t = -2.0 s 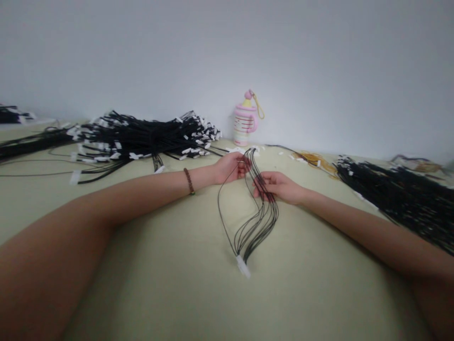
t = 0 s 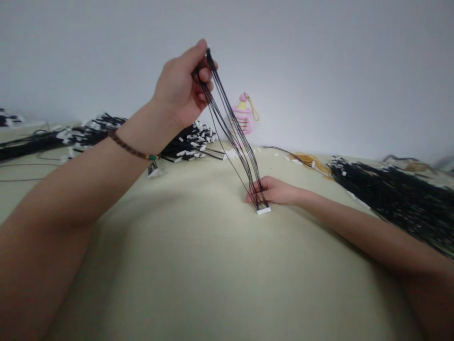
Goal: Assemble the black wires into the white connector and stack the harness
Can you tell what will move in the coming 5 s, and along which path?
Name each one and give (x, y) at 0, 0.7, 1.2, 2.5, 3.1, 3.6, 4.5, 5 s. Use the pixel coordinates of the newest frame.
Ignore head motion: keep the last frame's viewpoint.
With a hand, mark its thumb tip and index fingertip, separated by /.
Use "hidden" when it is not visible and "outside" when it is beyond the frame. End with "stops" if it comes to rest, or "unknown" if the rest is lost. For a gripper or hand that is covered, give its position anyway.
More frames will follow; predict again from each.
black wire harness with white connectors: (236, 137) (236, 153) (236, 152) (287, 247) (284, 253) stops
left hand: (205, 43)/(210, 64) (210, 79)/(207, 83) (209, 77)/(209, 84) (262, 164)/(260, 169) (255, 178)/(256, 187) (254, 183)/(259, 188) (256, 183)/(258, 188) (255, 182)/(256, 185)
right hand: (251, 201)/(248, 203) (252, 212)/(248, 217) (250, 211)/(248, 217) (263, 164)/(255, 175) (256, 173)/(257, 182) (258, 175)/(255, 180) (257, 178)/(261, 186) (256, 181)/(255, 181)

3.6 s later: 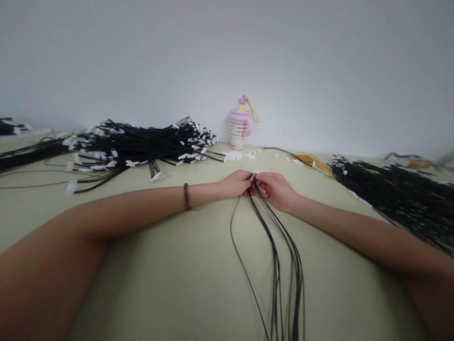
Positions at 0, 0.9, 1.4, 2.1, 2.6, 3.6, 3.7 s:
left hand: (254, 185)/(258, 190) (256, 185)/(258, 190) (254, 184)/(256, 187) (255, 184)/(257, 186) (253, 170)/(255, 176) (253, 175)/(254, 177) (253, 175)/(254, 177)
right hand: (257, 177)/(254, 182) (256, 181)/(260, 188) (255, 184)/(254, 183) (254, 183)/(259, 182) (259, 179)/(260, 167) (256, 181)/(259, 172) (256, 182)/(259, 172)

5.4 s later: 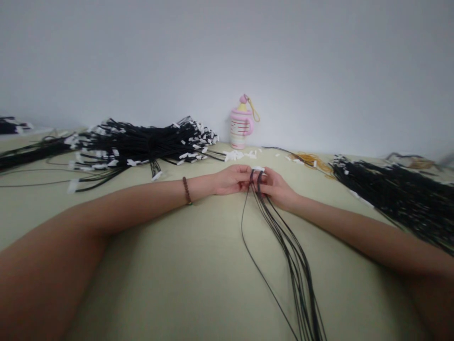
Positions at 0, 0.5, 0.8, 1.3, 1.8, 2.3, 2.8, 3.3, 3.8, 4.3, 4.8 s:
black wire harness with white connectors: (294, 256) (276, 236) (245, 158) (238, 132) (236, 138) (231, 129) (231, 123) (226, 125) (228, 127) (229, 126) (230, 130)
left hand: (259, 179)/(254, 178) (267, 149)/(266, 156) (244, 76)/(244, 87) (217, 47)/(213, 54) (208, 69)/(206, 64) (197, 44)/(193, 46) (188, 35)/(186, 37) (188, 31)/(189, 35) (187, 28)/(191, 37) (188, 24)/(194, 36) (190, 31)/(195, 39)
right hand: (253, 187)/(255, 178) (249, 211)/(249, 208) (250, 217)/(249, 214) (245, 215)/(248, 212) (243, 209)/(249, 215) (244, 202)/(252, 229) (247, 200)/(253, 247) (246, 204)/(251, 263) (250, 215)/(250, 260) (253, 225)/(252, 266) (257, 228)/(247, 262)

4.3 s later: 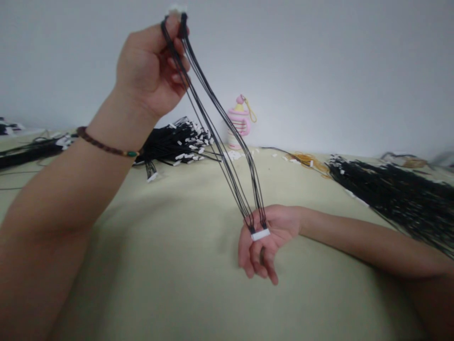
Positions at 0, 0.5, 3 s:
black wire harness with white connectors: (222, 125) (223, 130) (165, 168)
right hand: (248, 226)/(246, 269) (251, 229)/(241, 264) (248, 229)/(239, 249)

